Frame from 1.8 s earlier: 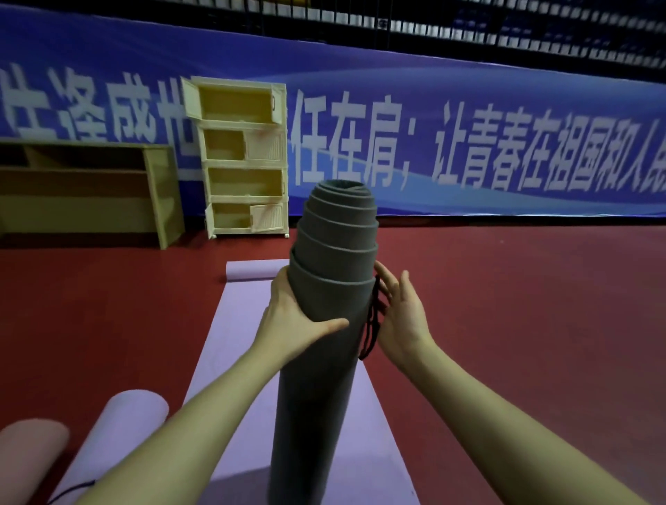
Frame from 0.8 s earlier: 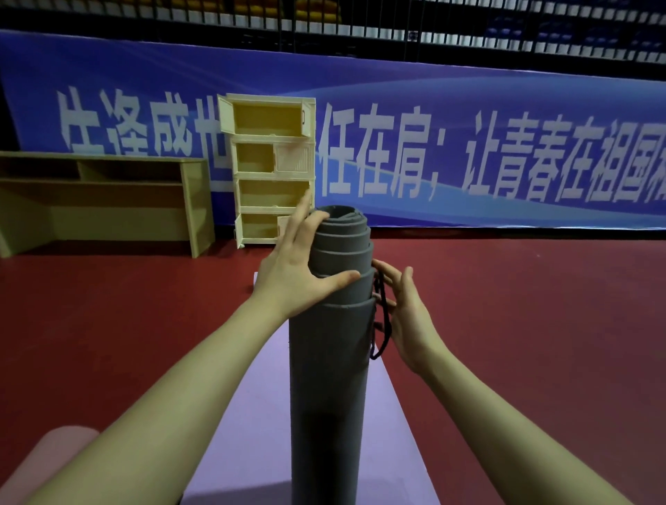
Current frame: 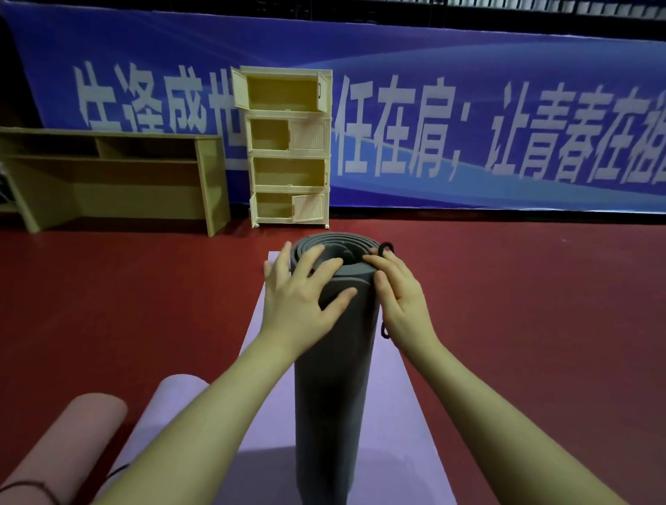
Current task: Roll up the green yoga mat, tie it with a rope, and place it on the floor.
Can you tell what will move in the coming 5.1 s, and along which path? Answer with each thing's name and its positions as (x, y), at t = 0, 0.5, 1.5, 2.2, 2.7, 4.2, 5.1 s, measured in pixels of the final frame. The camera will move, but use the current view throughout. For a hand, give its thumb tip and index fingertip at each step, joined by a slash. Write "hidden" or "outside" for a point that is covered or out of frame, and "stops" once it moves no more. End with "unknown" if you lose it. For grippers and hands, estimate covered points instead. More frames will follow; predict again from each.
black rope loop: (385, 292) (393, 308) (340, 349) (337, 347) (347, 347) (350, 367) (334, 388)
left hand: (350, 288)/(337, 263) (352, 286)/(334, 264) (326, 274)/(328, 262) (291, 252)/(295, 245) (285, 241)/(294, 251) (296, 308)/(298, 317) (292, 339)/(306, 348)
right hand: (379, 270)/(363, 256) (403, 281)/(383, 262) (354, 258)/(351, 243) (378, 282)/(379, 282) (404, 259)/(406, 261) (401, 331)/(399, 331) (370, 356)/(364, 359)

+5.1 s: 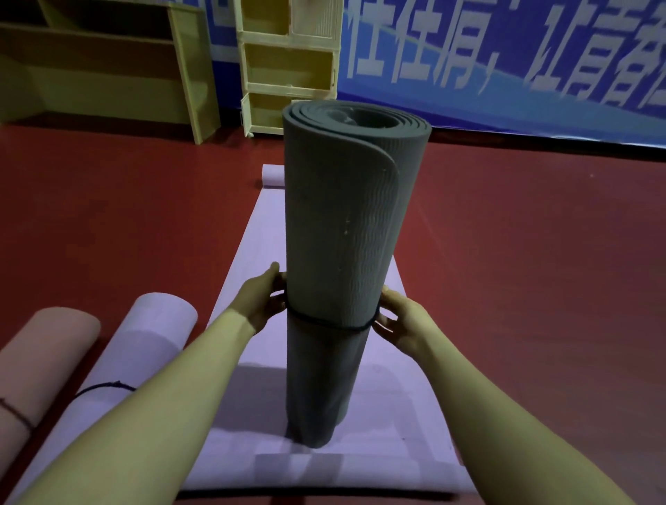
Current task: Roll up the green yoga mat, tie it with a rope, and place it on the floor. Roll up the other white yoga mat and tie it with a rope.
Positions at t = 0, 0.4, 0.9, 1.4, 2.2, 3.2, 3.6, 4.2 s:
gray-green yoga mat: (335, 297) (332, 292) (347, 270) (346, 217) (1, 338) outside (124, 329) (124, 329)
black rope loop: (332, 325) (331, 314) (345, 285) (349, 195) (60, 306) (73, 359) (48, 381) (48, 381)
left hand: (282, 264)/(299, 275) (253, 253)/(290, 269) (354, 310)/(307, 233) (366, 232)/(314, 143) (42, 362)/outside (24, 391)/outside (117, 309)/(101, 276) (323, 352)/(320, 323)
right hand: (379, 290)/(371, 293) (393, 278)/(373, 277) (404, 261)/(377, 256) (391, 206)/(380, 202) (45, 324)/(76, 262) (62, 368)/(51, 344) (195, 309)/(191, 289) (364, 366)/(367, 356)

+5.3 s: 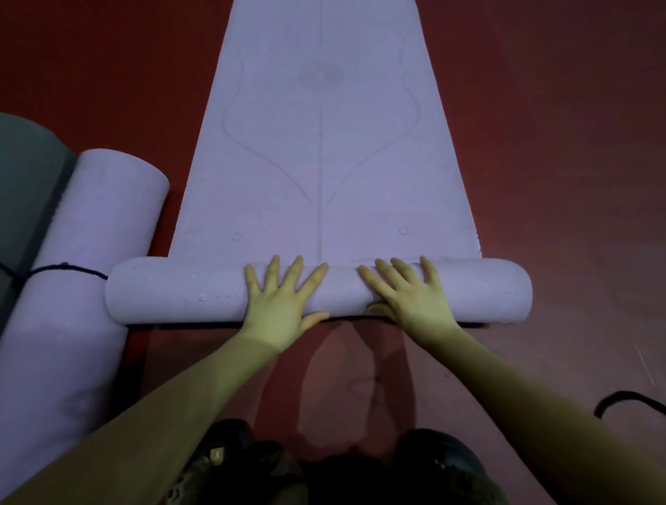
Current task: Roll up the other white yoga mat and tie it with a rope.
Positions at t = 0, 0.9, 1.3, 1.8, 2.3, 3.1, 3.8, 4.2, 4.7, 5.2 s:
pale lavender yoga mat with line markings: (321, 156) (331, 171) (334, 183) (334, 187) (335, 190) (334, 188) (334, 179) (334, 172) (334, 167) (334, 154)
left hand: (326, 313)/(318, 270) (303, 341)/(307, 298) (302, 356)/(293, 322) (303, 353)/(300, 324) (305, 343)/(305, 330) (301, 336)/(293, 325) (321, 309)/(322, 276) (324, 298)/(322, 264) (326, 272)/(316, 240) (323, 248)/(319, 210)
right hand: (370, 306)/(369, 269) (387, 324)/(392, 302) (387, 349)/(404, 323) (404, 349)/(405, 330) (405, 345)/(406, 330) (388, 315)/(400, 299) (378, 289)/(382, 273) (364, 274)/(365, 251) (369, 274)/(372, 249) (376, 274)/(376, 231)

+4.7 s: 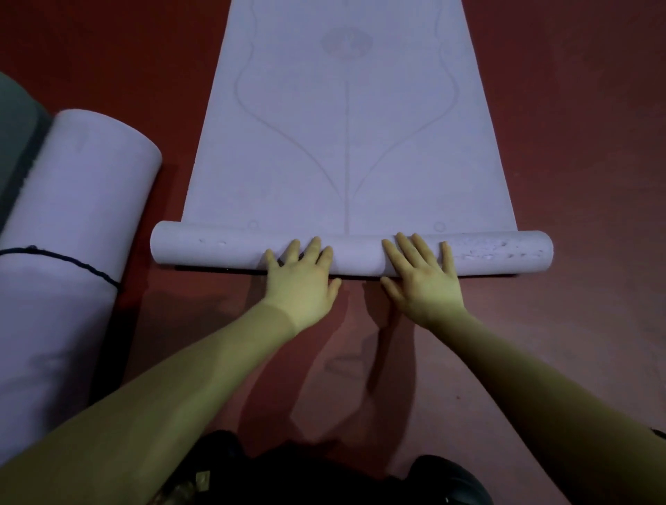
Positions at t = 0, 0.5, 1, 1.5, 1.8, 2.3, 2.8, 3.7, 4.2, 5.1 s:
pale lavender yoga mat with line markings: (348, 151) (347, 131) (346, 125) (352, 172) (354, 189) (355, 186) (356, 173) (357, 136) (360, 152) (365, 197)
left hand: (337, 276)/(327, 238) (334, 247)/(332, 203) (318, 254)/(329, 210) (329, 316)/(340, 269) (335, 334)/(341, 290) (334, 316)/(328, 280) (347, 285)/(339, 244) (342, 232)/(344, 177) (337, 265)/(345, 218) (342, 305)/(341, 261)
right hand: (384, 281)/(388, 252) (389, 278)/(394, 231) (388, 256)/(386, 215) (393, 307)/(396, 270) (394, 335)/(396, 294) (389, 292)/(393, 268) (386, 275)/(390, 248) (385, 240)/(389, 185) (402, 260)/(401, 225) (393, 310)/(396, 273)

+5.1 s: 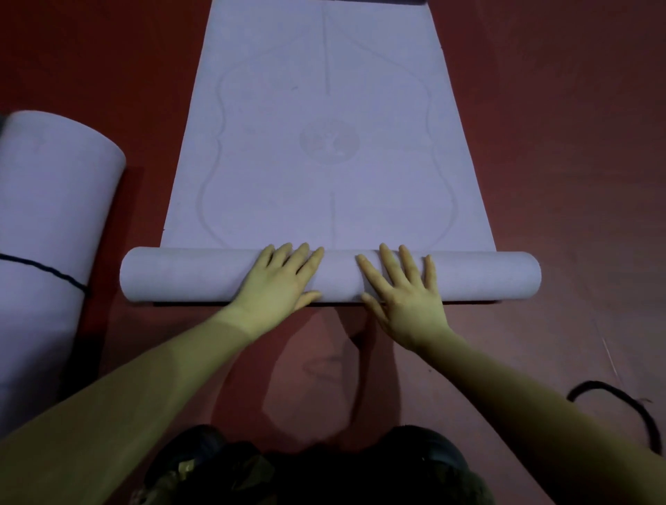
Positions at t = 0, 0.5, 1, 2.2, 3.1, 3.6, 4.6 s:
pale lavender yoga mat with line markings: (332, 187) (332, 179) (331, 162) (334, 157) (338, 189) (339, 172) (338, 139)
left hand: (317, 291)/(313, 250) (320, 250)/(313, 216) (327, 223)/(320, 185) (305, 259)/(311, 209) (300, 298)/(301, 250) (332, 237)/(316, 208) (320, 222)/(325, 161)
right hand: (365, 292)/(366, 258) (370, 283)/(368, 251) (371, 260)/(365, 228) (377, 265)/(369, 218) (366, 273)/(367, 243) (367, 257)/(366, 226) (371, 235)/(365, 169)

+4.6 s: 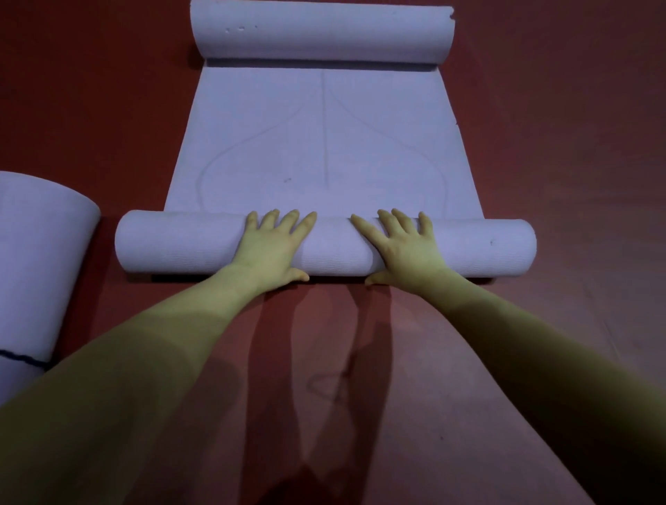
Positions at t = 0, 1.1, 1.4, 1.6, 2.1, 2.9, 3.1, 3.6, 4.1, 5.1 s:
pale lavender yoga mat with line markings: (326, 182) (338, 255) (338, 251) (338, 246) (337, 224) (339, 196) (341, 210) (347, 273) (347, 263) (346, 218)
left hand: (311, 271)/(312, 205) (301, 395)/(309, 306) (311, 354)/(305, 299) (312, 342)/(299, 299) (313, 310)/(301, 270) (315, 274)/(321, 204) (318, 291)/(324, 223) (328, 374)/(336, 291) (324, 350)/(319, 297) (344, 283)/(336, 213)
right hand: (367, 282)/(356, 212) (379, 380)/(370, 322) (368, 342)/(365, 299) (370, 323)/(369, 289) (366, 299)/(366, 266) (376, 287)/(368, 215) (389, 311)/(380, 240) (398, 396)/(390, 313) (401, 343)/(403, 296) (370, 293)/(387, 224)

